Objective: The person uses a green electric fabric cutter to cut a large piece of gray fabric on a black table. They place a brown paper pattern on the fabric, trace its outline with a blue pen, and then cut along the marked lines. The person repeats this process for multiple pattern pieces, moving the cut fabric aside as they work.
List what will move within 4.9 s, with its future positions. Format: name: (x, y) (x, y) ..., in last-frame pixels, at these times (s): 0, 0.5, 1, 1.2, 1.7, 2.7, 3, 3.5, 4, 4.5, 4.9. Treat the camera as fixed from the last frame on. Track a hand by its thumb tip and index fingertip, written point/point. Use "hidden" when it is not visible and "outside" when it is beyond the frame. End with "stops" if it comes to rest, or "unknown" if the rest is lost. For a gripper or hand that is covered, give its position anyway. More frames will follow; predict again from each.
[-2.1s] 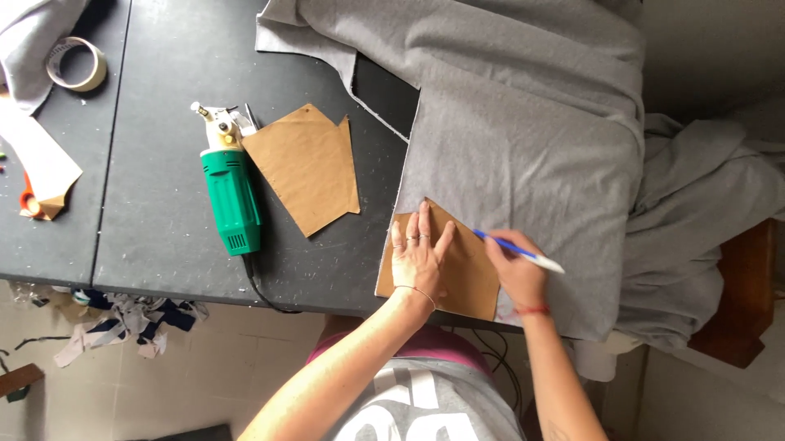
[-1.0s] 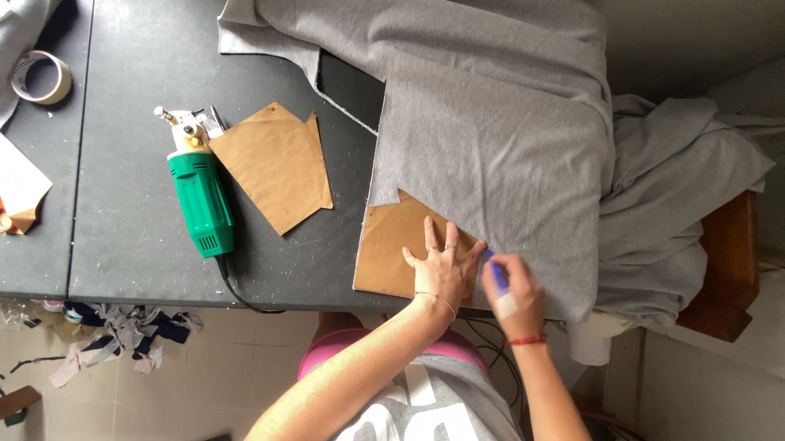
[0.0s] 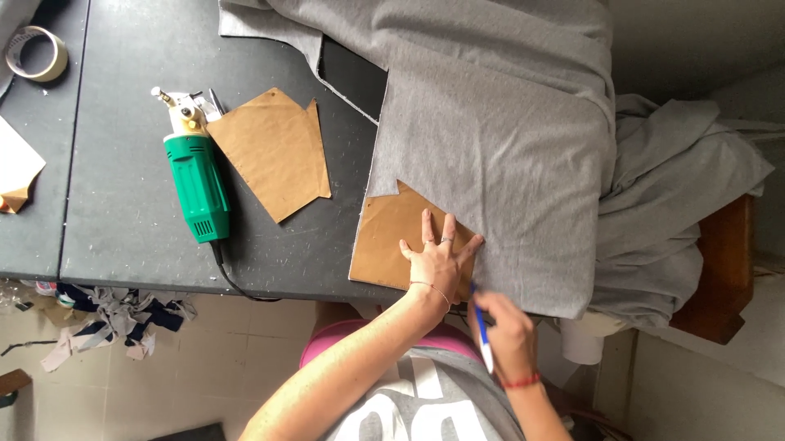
blue pen with white cap: (482, 331) (532, 261) (499, 257) stops
green electric fabric cutter: (195, 172) (195, 172) (195, 172) (195, 172) (194, 160) (480, 393) (482, 376) (483, 335) (480, 311) (483, 292) (534, 303)
larger brown paper pattern with white label: (411, 241) (420, 249) (412, 245) (293, 182) (92, 189) (102, 184) stops
large gray fabric: (493, 141) (493, 141) (493, 141) (493, 141) (493, 141) (493, 141) (493, 141) (488, 146) (486, 140) (483, 132) (483, 123)
left hand: (459, 304)/(480, 235) (414, 299)/(432, 240) (355, 274)/(376, 243) (223, 229)/(204, 203) (89, 235)/(26, 221) (443, 293)/(459, 291) (443, 295)/(459, 295) (441, 289)/(453, 291) (437, 269)/(437, 268) (435, 265)/(432, 266) (444, 280)/(443, 269)
right hand: (484, 307)/(477, 299) (512, 267)/(534, 273) (439, 249)/(430, 251) (356, 223)/(343, 214) (154, 204)/(192, 144) (460, 391)/(473, 384) (465, 369)/(475, 372) (465, 325)/(471, 335) (441, 295)/(461, 306) (436, 256)/(465, 280) (509, 309)/(525, 290)

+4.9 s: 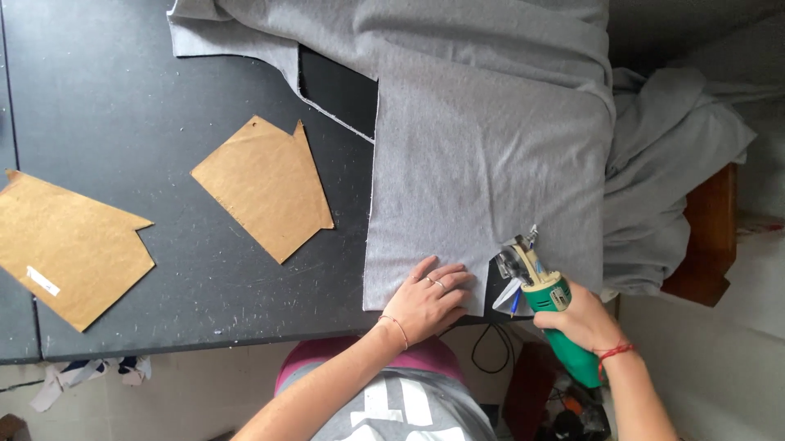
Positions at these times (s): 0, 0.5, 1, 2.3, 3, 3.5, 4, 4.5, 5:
green electric fabric cutter: (552, 309) (547, 274) (502, 244) (441, 337) (406, 322) (400, 325) (378, 357) (340, 362) (331, 353)
large gray fabric: (491, 135) (492, 135) (493, 117) (465, 92) stops
left hand: (467, 306)/(466, 296) (468, 307)/(466, 299) (467, 309)/(465, 298) (310, 317)/(318, 322) (301, 327)/(311, 324) (310, 315)/(299, 321) (311, 284)/(308, 280) (310, 289)/(311, 272) (309, 290)/(312, 272)
right hand: (533, 323)/(542, 298) (537, 300)/(537, 267) (488, 275)/(489, 239) (431, 367)/(435, 332) (392, 348)/(392, 312) (390, 355)/(387, 314) (349, 371)/(372, 352) (310, 353)/(328, 362) (306, 338)/(316, 361)

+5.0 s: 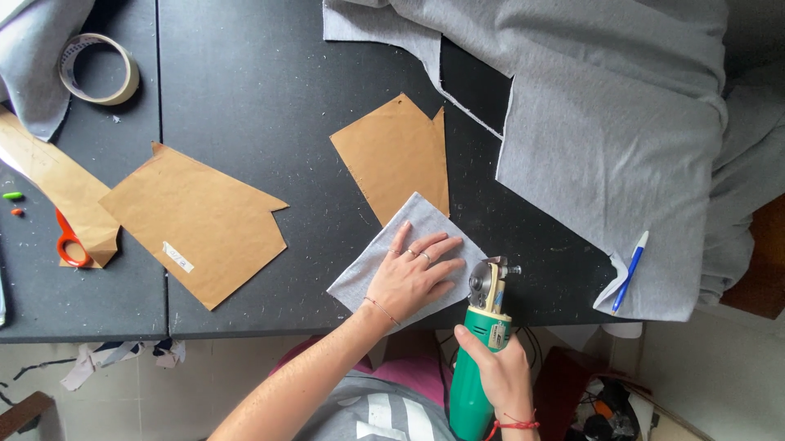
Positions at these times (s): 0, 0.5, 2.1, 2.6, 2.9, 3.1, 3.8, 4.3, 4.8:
blue pen with white cap: (630, 272) (630, 272) (630, 272) (630, 272) (630, 272) (630, 272) (675, 251) (736, 282) (710, 285)
green electric fabric cutter: (483, 343) (492, 324) hidden hidden hidden (409, 299) (388, 289) stops
smaller brown paper pattern: (396, 153) (396, 153) (396, 153) (396, 153) (396, 153) (396, 153) (425, 171) (706, 242) (657, 276)
small cut gray fabric piece: (410, 261) (411, 260) (265, 117) outside outside outside stops
left hand: (452, 280)/(460, 262) (451, 283)/(461, 262) (113, 74)/(158, 56) outside outside outside (379, 155)/(380, 136) (654, 251)/(641, 258) (617, 313)/(606, 305)
right hand: (461, 327)/(467, 350) (469, 306)/(474, 324) unknown

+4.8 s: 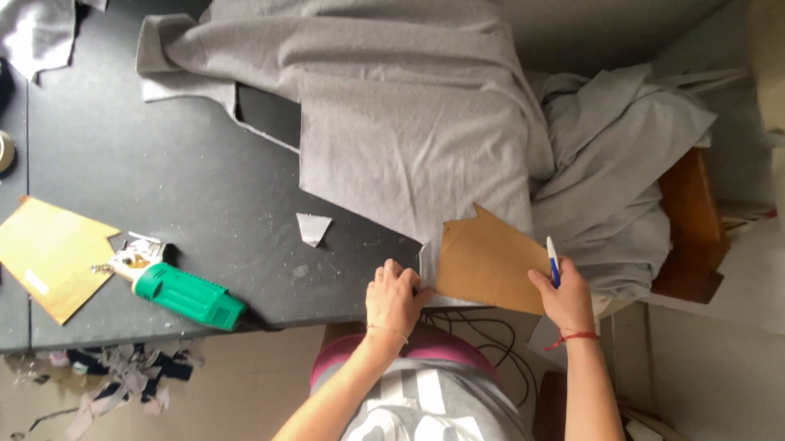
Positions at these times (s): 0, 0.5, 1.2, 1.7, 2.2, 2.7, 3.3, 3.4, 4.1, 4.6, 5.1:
blue pen with white cap: (553, 263) (538, 252) (543, 333) (570, 299) (530, 316) (543, 339) (472, 281) (475, 282) (479, 284) (383, 236) (376, 182)
smaller brown paper pattern: (493, 260) (482, 259) (422, 250) (422, 250) (422, 250) (422, 250) (414, 253) (415, 252) (419, 253) (419, 245) (412, 259)
large gray fabric: (411, 116) (411, 116) (415, 128) (397, 115) (394, 127) (396, 139) (388, 120) stops
left hand: (427, 297)/(411, 289) (458, 291)/(462, 273) (332, 142)/(295, 131) (274, 90)/(248, 97) (297, 176)/(286, 143) (347, 274)/(342, 260) (358, 284)/(355, 262) (357, 284)/(356, 262) (373, 284)/(384, 273) (405, 314)/(417, 290) (405, 304)/(420, 278)
right hand: (531, 273)/(550, 264) (517, 263)/(536, 248) (547, 273)/(533, 291) (542, 274)/(549, 269) (522, 292)/(528, 302) (531, 320)/(545, 326) (444, 287)/(468, 281) (450, 287)/(469, 282) (455, 290)/(472, 282) (373, 251)/(367, 250) (370, 199)/(370, 202)

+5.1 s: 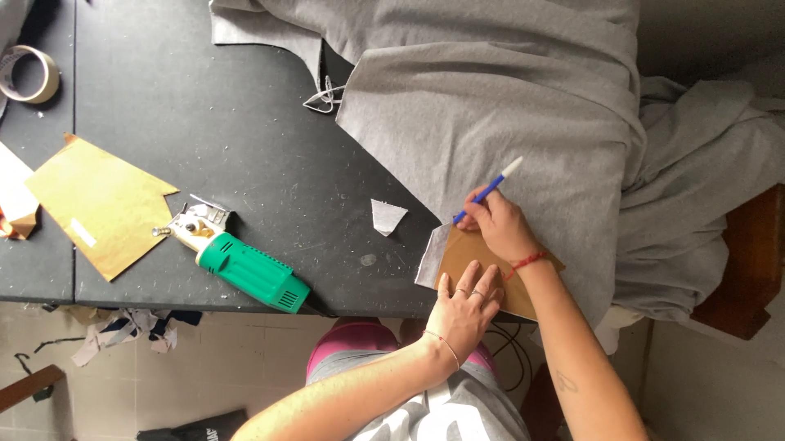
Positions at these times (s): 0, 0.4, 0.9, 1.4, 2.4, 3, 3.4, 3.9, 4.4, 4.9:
blue pen with white cap: (487, 191) (508, 211) (535, 198) (561, 205) (577, 308) (583, 377) (631, 314) (348, 225) stops
green electric fabric cutter: (238, 262) (238, 262) (238, 262) (238, 262) (238, 262) (238, 262) (238, 262) (222, 269) (303, 304) (430, 380)
smaller brown paper pattern: (493, 269) (492, 258) (492, 262) (491, 259) (478, 256) (475, 255) (475, 234) (90, 159) (182, 146) (182, 146)
left hand: (483, 316)/(501, 291) (485, 304)/(501, 280) (481, 299)/(504, 278) (495, 274)/(502, 254) (538, 301)/(558, 267) (522, 320)/(554, 262) (459, 255)/(463, 256) outside (88, 198)/(89, 192) (407, 293)/(409, 291)
right hand: (468, 205)/(466, 208) (487, 211)/(485, 207) (510, 201)/(511, 203) (529, 199)/(528, 199) (578, 289)/(583, 282) (580, 356)/(578, 354) (598, 311)/(588, 317) (239, 277)/(252, 244) (282, 316)/(303, 278) (401, 368)/(432, 368)

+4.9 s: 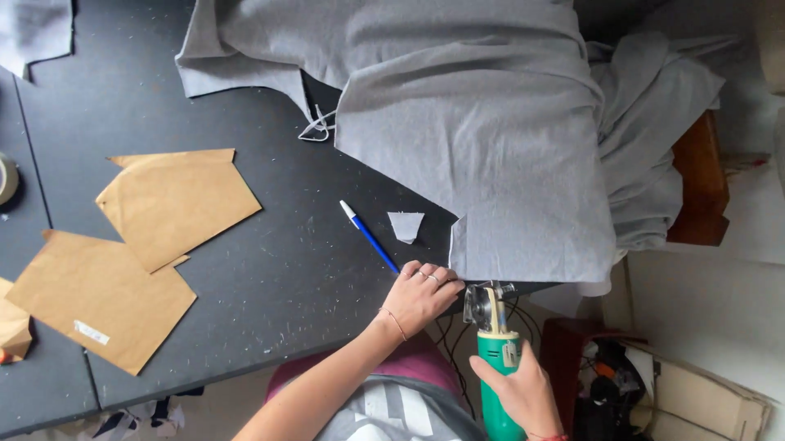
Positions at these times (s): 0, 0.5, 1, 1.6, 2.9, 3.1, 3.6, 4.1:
green electric fabric cutter: (498, 361) (492, 341) (489, 275) (572, 361) (608, 342) (608, 330) (604, 297) (614, 290)
left hand: (457, 288)/(458, 285) (450, 276)/(449, 284) (452, 280)/(451, 284) (501, 288)/(502, 292) (579, 277)/(570, 278) (579, 275)/(570, 279) (576, 277)/(571, 275) (575, 279)/(572, 273)
right hand: (473, 358)/(496, 350) (468, 328)/(493, 325) (459, 264)/(496, 255) (559, 358)/(577, 351) (603, 335)/(613, 331) (603, 324)/(613, 320) (599, 286)/(612, 283) (609, 280)/(622, 275)

